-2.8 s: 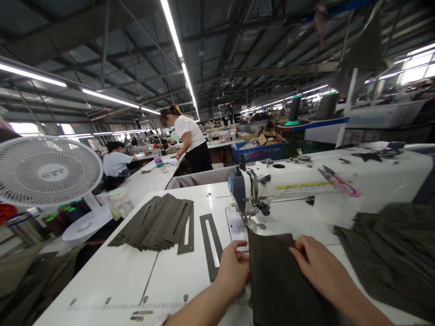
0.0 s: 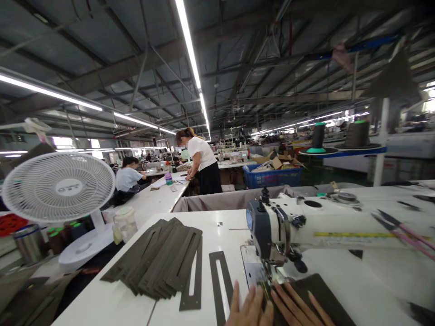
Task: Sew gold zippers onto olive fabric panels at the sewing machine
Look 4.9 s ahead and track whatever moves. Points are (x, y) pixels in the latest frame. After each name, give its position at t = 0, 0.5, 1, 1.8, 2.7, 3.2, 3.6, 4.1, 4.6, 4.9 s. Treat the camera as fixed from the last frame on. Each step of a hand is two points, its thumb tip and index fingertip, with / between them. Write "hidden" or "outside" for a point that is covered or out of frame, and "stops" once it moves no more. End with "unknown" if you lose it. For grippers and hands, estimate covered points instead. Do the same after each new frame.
olive fabric panel with gold zipper: (309, 306) (320, 320) outside outside outside outside outside outside outside outside
olive slotted zipper facing strip: (222, 286) hidden hidden outside (276, 322) (274, 316) (275, 321) outside outside outside

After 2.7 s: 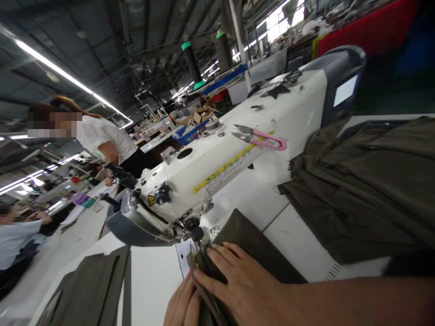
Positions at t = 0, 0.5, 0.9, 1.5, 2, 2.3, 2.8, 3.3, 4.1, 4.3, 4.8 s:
olive fabric panel with gold zipper: (251, 256) (254, 251) (255, 253) (253, 262) (253, 262) (253, 255) (257, 264) (242, 243) stops
olive slotted zipper facing strip: (209, 297) (208, 292) (209, 297) (216, 309) (217, 315) (211, 306) (219, 312) (220, 284) (218, 279) (220, 282) (223, 278)
right hand: (213, 312)/(196, 272) (210, 301)/(198, 268) (217, 306)/(206, 262) (221, 298)/(202, 273) (213, 308)/(196, 271) (211, 312)/(197, 270) (225, 306)/(201, 275) (226, 270)/(202, 252) (225, 268)/(201, 251) (224, 267)/(203, 250) (218, 261)/(200, 244)

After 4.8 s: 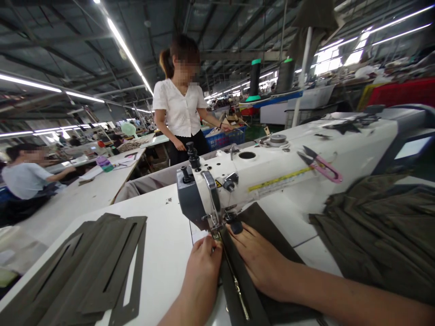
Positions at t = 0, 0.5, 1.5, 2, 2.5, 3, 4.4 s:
olive fabric panel with gold zipper: (266, 249) (272, 266) (264, 244) (257, 235) (255, 233) (255, 229) (255, 227)
olive slotted zipper facing strip: (235, 276) (236, 280) (231, 254) (228, 243) (226, 242) (224, 249) (230, 250)
left hand: (216, 252)/(223, 248) (217, 277)/(228, 264) (219, 261)/(225, 255) (218, 252)/(224, 244) (215, 248)/(222, 245) (213, 261)/(223, 244) (216, 263)/(229, 260)
right hand: (237, 258)/(222, 237) outside (249, 293)/(235, 299) (233, 271)/(228, 277) (231, 268)/(224, 272) (225, 253)/(219, 252) (226, 230)/(227, 233)

